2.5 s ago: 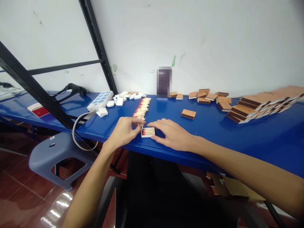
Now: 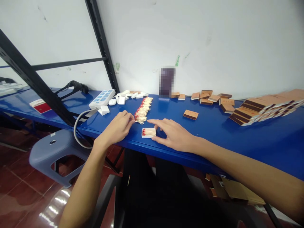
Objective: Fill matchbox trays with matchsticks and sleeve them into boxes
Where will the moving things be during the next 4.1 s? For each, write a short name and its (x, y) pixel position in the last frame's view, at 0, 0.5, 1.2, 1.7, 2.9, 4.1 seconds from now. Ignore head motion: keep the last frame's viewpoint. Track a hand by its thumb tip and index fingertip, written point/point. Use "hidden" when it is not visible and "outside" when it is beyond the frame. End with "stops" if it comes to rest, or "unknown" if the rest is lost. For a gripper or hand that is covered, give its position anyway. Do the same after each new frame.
red-tipped matchstick: (129, 181) (129, 181) (142, 148) (151, 129) hidden hidden
left hand: (135, 120)/(134, 123) (149, 135)/(143, 143) (131, 178)/(132, 180) (150, 130)/(150, 131) (139, 120)/(138, 123) (148, 124)/(150, 128)
right hand: (153, 137)/(146, 122) (153, 137)/(147, 123) (153, 137)/(146, 125) (153, 137)/(149, 128) (154, 137)/(148, 128) (155, 132)/(152, 132)

